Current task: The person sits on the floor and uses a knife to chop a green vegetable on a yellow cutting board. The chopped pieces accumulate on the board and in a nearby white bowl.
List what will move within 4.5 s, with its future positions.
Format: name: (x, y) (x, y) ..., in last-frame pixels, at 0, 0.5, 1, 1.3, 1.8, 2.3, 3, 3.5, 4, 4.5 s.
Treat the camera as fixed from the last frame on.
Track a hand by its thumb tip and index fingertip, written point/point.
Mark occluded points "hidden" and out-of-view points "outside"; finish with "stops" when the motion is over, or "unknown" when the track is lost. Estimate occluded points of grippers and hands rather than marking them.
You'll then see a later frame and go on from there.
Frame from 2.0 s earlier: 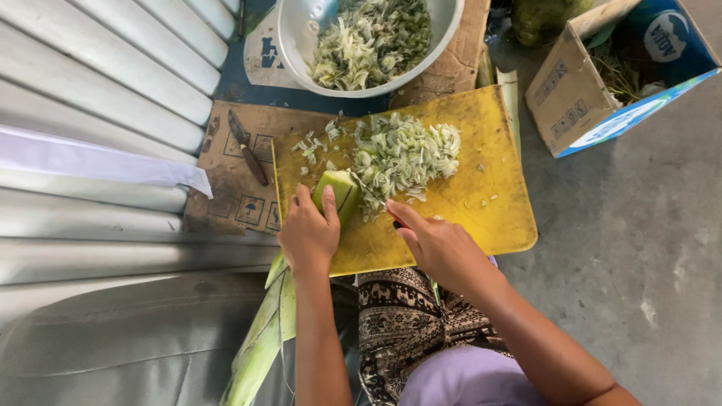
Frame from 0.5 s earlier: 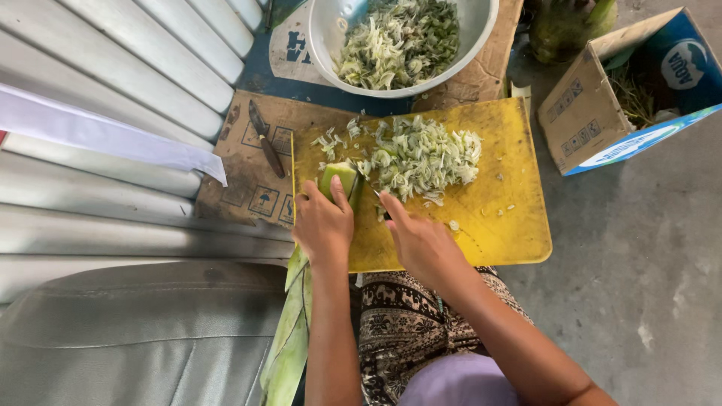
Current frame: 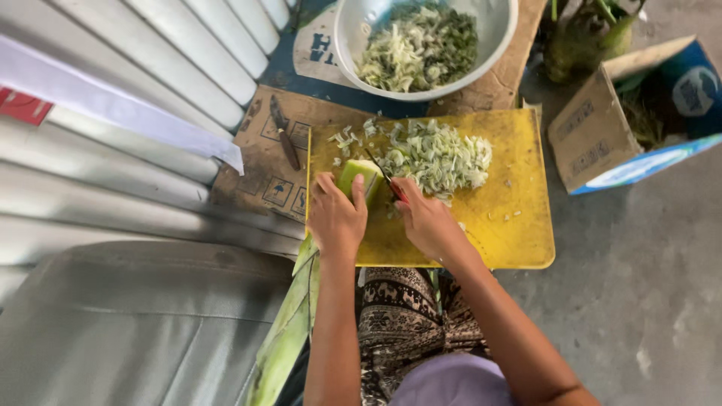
long green banana stalk: (308, 280) (312, 264) (311, 260) (311, 264) (316, 266) (311, 265) (311, 257) (313, 257) (308, 259) (315, 260)
red-handled knife: (393, 186) (415, 193) (417, 188) (408, 196) (401, 175) (406, 186) (418, 192) (402, 183) (412, 193) (419, 206)
left hand: (358, 177)/(331, 177) (386, 190)/(354, 170) (384, 198)/(335, 169) (387, 197)/(339, 173) (389, 197)/(343, 174) (385, 208)/(346, 177) (386, 208)/(345, 180) (385, 204)/(347, 183) (383, 210)/(346, 181) (384, 232)/(354, 189)
right hand: (403, 204)/(395, 179) (419, 193)/(413, 179) (421, 200)/(418, 170) (414, 212)/(408, 182) (404, 189)/(399, 163) (406, 196)/(401, 175) (426, 211)/(415, 180) (409, 201)/(403, 174) (420, 209)/(413, 181) (427, 223)/(420, 196)

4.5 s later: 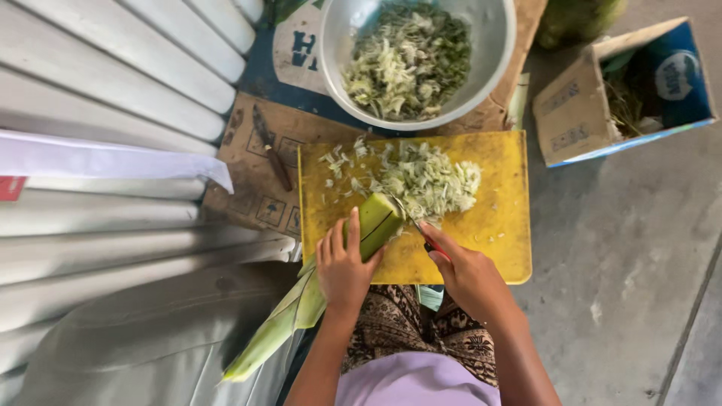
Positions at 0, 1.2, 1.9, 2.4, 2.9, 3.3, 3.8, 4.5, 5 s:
red-handled knife: (422, 236) (440, 258) (423, 230) (422, 231) (410, 222) (413, 232) (405, 207) (400, 208) (415, 218)
left hand: (383, 249)/(353, 210) (396, 244)/(364, 207) (389, 237)/(355, 201) (378, 212)/(345, 181) (386, 214)/(349, 179) (388, 217)/(351, 185) (388, 217)/(351, 186) (386, 217)/(350, 186) (383, 212)/(345, 181)
right hand: (430, 256)/(423, 225) (447, 275)/(440, 244) (427, 243)/(419, 211) (427, 239)/(420, 210) (421, 251)/(418, 219) (421, 257)/(419, 222) (409, 220)/(405, 186) (413, 246)/(407, 204) (424, 240)/(422, 212)

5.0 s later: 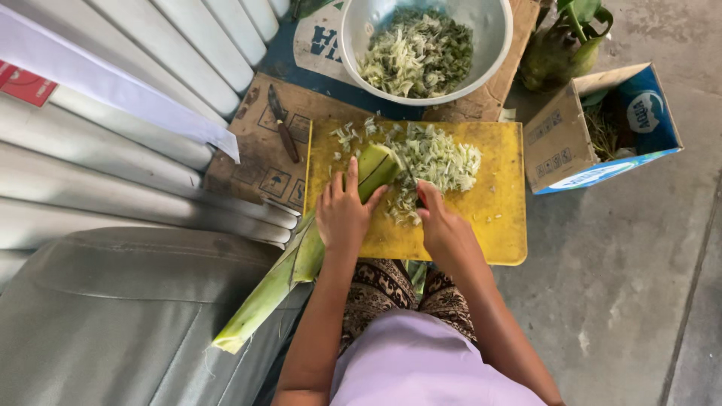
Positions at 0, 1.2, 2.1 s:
red-handled knife: (416, 192) (405, 195) (401, 181)
right hand: (424, 212)/(423, 186) (411, 224)/(410, 189) (407, 213)/(407, 176)

